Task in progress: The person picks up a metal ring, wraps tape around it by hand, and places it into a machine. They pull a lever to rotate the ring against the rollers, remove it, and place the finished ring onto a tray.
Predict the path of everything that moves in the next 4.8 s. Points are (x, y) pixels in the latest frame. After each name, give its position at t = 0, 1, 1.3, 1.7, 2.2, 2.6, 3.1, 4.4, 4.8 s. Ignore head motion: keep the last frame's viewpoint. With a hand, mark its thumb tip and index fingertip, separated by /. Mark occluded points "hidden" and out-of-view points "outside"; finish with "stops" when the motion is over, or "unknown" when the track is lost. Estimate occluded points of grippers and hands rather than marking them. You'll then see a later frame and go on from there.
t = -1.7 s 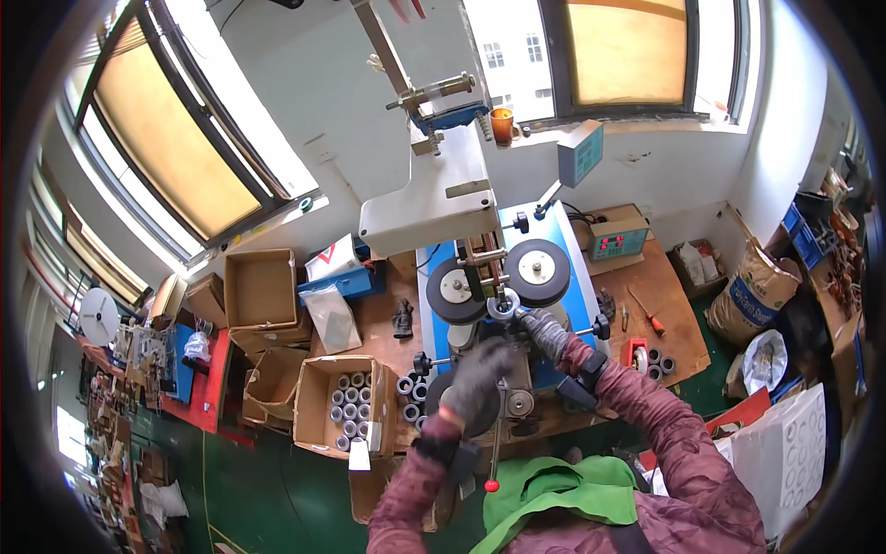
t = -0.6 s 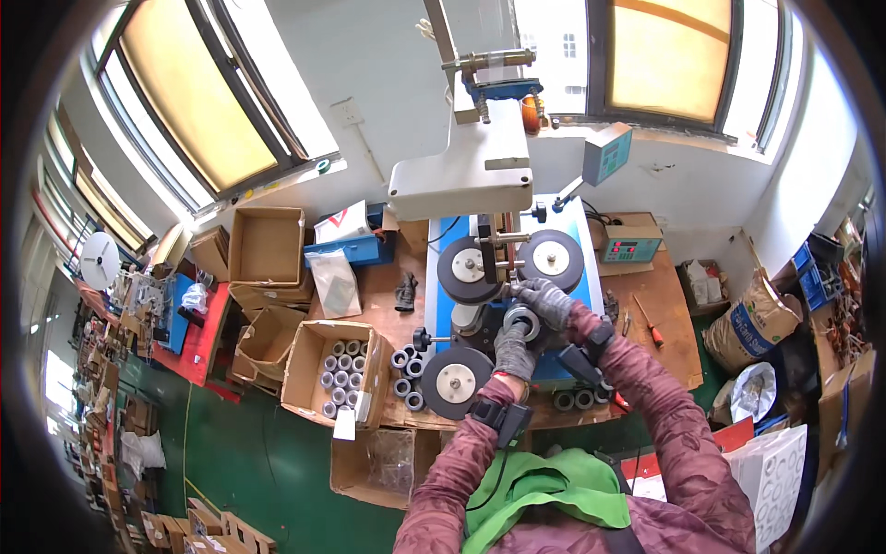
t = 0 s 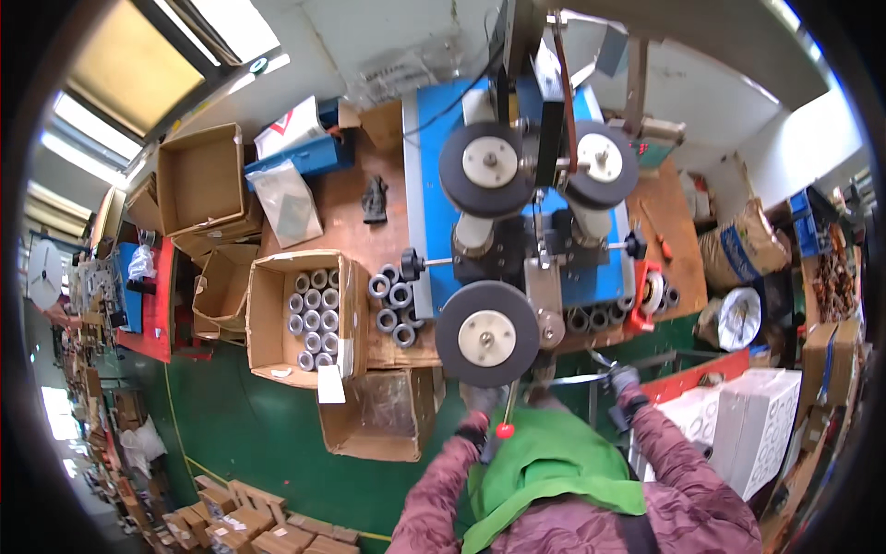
dark metal ring: hidden hidden hidden (651, 326) (603, 222) (597, 208) (600, 212) (607, 205) (607, 205)
red-knobbed roller lever: (511, 402) (511, 402) (511, 402) (511, 402) (511, 402) (511, 402) (511, 402) (511, 302) (529, 308)
left hand: (503, 419)/(505, 424) (453, 333)/(450, 325) (449, 342)/(448, 334) (416, 309)/(419, 303) (449, 290)/(454, 273) (559, 241)/(566, 233) (591, 239)/(597, 230) (478, 283)/(479, 283) (489, 278)/(485, 277)
right hand: (608, 367)/(606, 380) (666, 482)/(688, 490) (672, 482)/(693, 484) (625, 339)/(654, 307) (587, 237)/(607, 202) (582, 231)/(600, 185) (597, 238)/(604, 200) (638, 228)/(641, 196) (732, 291)/(738, 277)

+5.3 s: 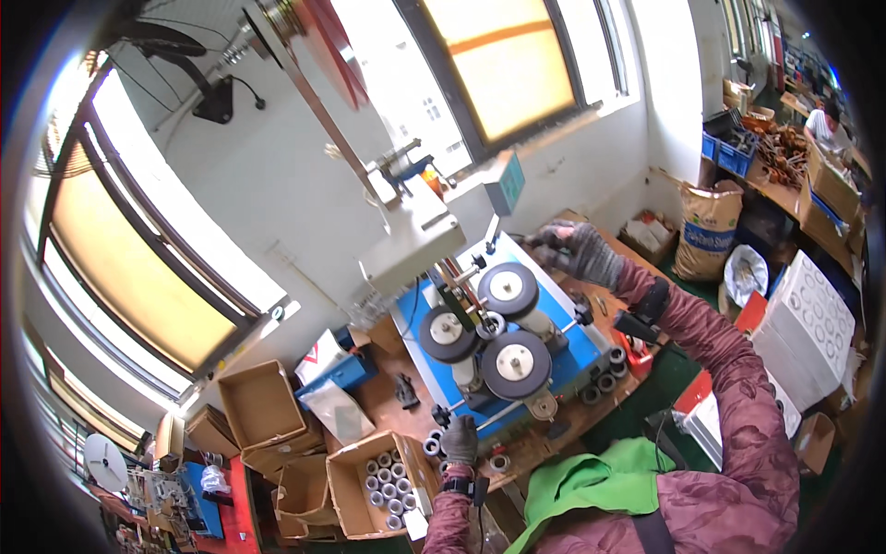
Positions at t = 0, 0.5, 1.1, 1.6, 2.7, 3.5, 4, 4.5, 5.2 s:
left hand: (470, 418)/(466, 420) (440, 419)/(434, 410) (529, 394)/(525, 382) (495, 358)/(490, 351) (485, 345)/(480, 337) (607, 399)/(603, 393) (588, 448)/(585, 446) (561, 476)/(560, 475) (506, 540)/(508, 539)
right hand: (541, 256)/(536, 244) (448, 215)/(445, 209) (532, 400)/(529, 392) (554, 401)/(550, 392) (480, 304)/(478, 311) (481, 308)/(477, 304) (480, 313)/(474, 309) (471, 320)/(465, 310) (482, 318)/(476, 310)

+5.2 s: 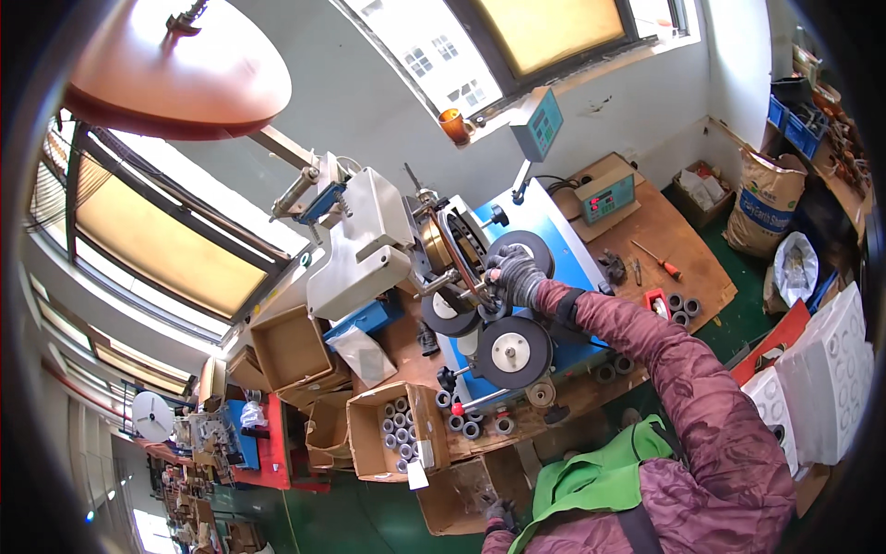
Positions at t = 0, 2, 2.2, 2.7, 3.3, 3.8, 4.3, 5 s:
tape-wrapped metal ring: (505, 424) (505, 424) (505, 424) (505, 424) (505, 424) (486, 425) (477, 488) (384, 552)
small scissors: hidden hidden hidden (492, 470) (530, 438) (559, 457) (511, 457) (406, 547)
left hand: (503, 497)/(506, 496) (517, 485)/(521, 484) (515, 486)/(518, 485) (509, 474)/(510, 470) (566, 456)/(577, 453) (520, 433)/(519, 419) (509, 483)/(511, 469) (416, 535)/(408, 524)
right hand: (494, 290)/(490, 279) (493, 289)/(492, 280) (497, 289)/(494, 279) (505, 280)/(506, 272) (558, 441)/(551, 444) (607, 456)/(608, 457) (537, 446)/(537, 449) outside

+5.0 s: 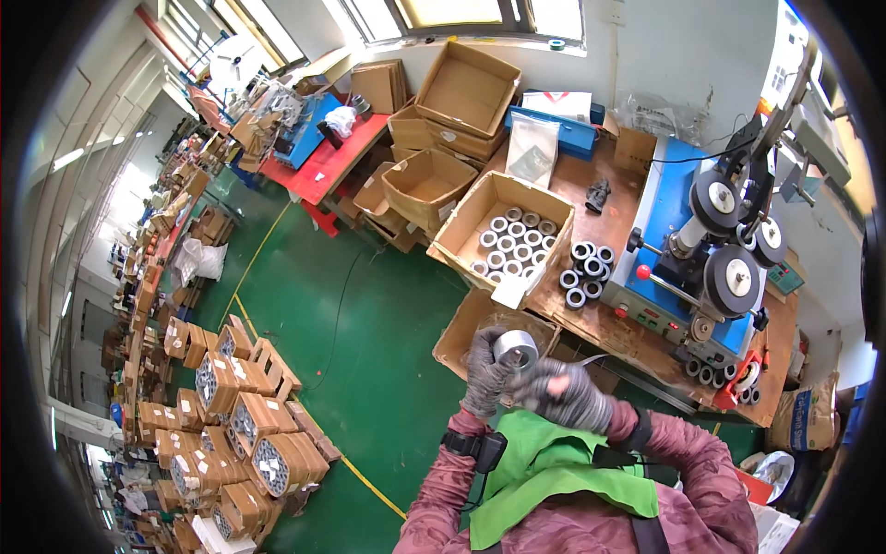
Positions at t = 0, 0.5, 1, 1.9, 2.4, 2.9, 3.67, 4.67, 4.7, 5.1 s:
tape-wrapped metal ring: (515, 350) (468, 336) (429, 347) (461, 372) (450, 374) (500, 372) (593, 366) (589, 368) (588, 368) (614, 372)
small scissors: (581, 364) (501, 303) (509, 291) (479, 361) (568, 351) (649, 374) (666, 352) stops
left hand: (520, 353)/(504, 333) (455, 342)/(457, 322) (435, 354)/(432, 351) (457, 370)/(461, 369) (445, 369)/(451, 367) (502, 364)/(501, 364) (600, 364)/(596, 364) (596, 365)/(591, 366) (596, 365)/(591, 365) (616, 373)/(615, 370)
right hand: (528, 406)/(520, 397) (494, 311)/(482, 318) (507, 295)/(506, 294) (480, 364)/(480, 378) (564, 357)/(562, 360) (637, 383)/(642, 382) (720, 396)/(724, 400) (711, 407)/(705, 411) (710, 409)/(705, 411) (684, 411)/(680, 417)

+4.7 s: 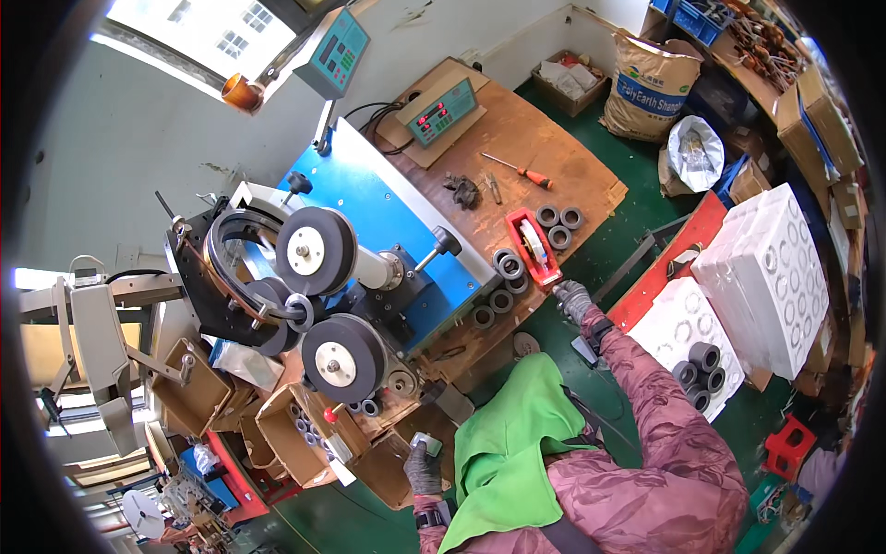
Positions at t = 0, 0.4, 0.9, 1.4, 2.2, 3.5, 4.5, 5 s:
tape-wrapped metal ring: (425, 446) (429, 443) (443, 410) (459, 410) (480, 359) (450, 417) (464, 407) (478, 406)
left hand: (423, 444)/(425, 439) (429, 447)/(429, 439) (447, 427)/(442, 413) (451, 431)/(446, 423) (492, 414)/(486, 396) (460, 428)/(450, 414) (470, 422)/(456, 408) (477, 428)/(463, 408)
right hand: (554, 288)/(554, 294) (535, 333)/(539, 340) (457, 426)/(460, 408) (458, 418)/(438, 396) (477, 369)/(474, 351) (554, 283)/(564, 273) (534, 339)/(539, 334) (483, 405)/(487, 379)

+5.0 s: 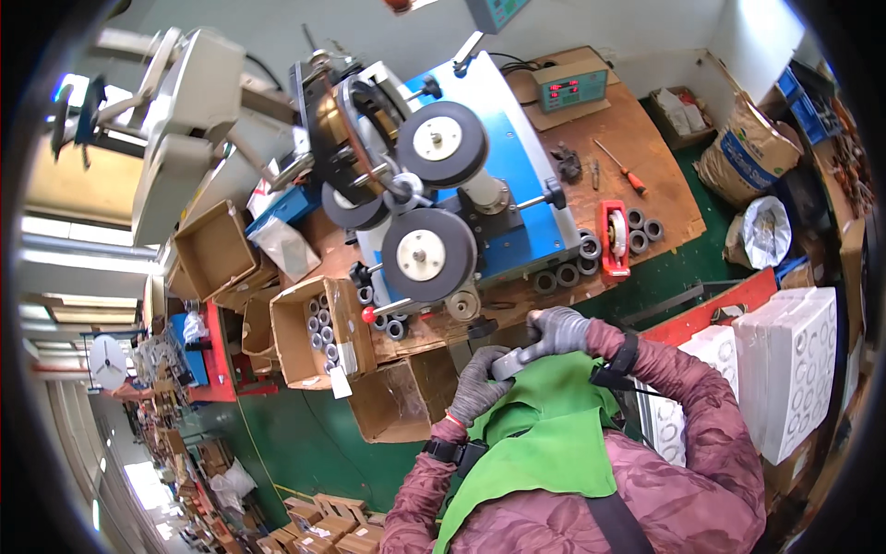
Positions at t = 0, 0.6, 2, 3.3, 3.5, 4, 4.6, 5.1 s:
tape-wrapped metal ring: (508, 364) (474, 355) hidden (583, 259) stops
dark metal ring: hidden hidden (715, 438) (714, 419) (717, 417) (712, 416) (717, 421) (713, 394)
left hand: (511, 380)/(506, 355) (440, 380)/(440, 363) (340, 337)/(337, 325) (468, 395)/(469, 390) (469, 397)/(469, 391) (475, 396)/(476, 391) (478, 401)/(478, 399) (455, 426)/(452, 423)
right hand: (526, 359)/(536, 337) (480, 371)/(473, 343) (574, 411)/(583, 407) (703, 418)/(707, 406) (703, 418)/(707, 408) (698, 421)/(703, 411) (707, 428)/(714, 417) (617, 361)/(628, 344)

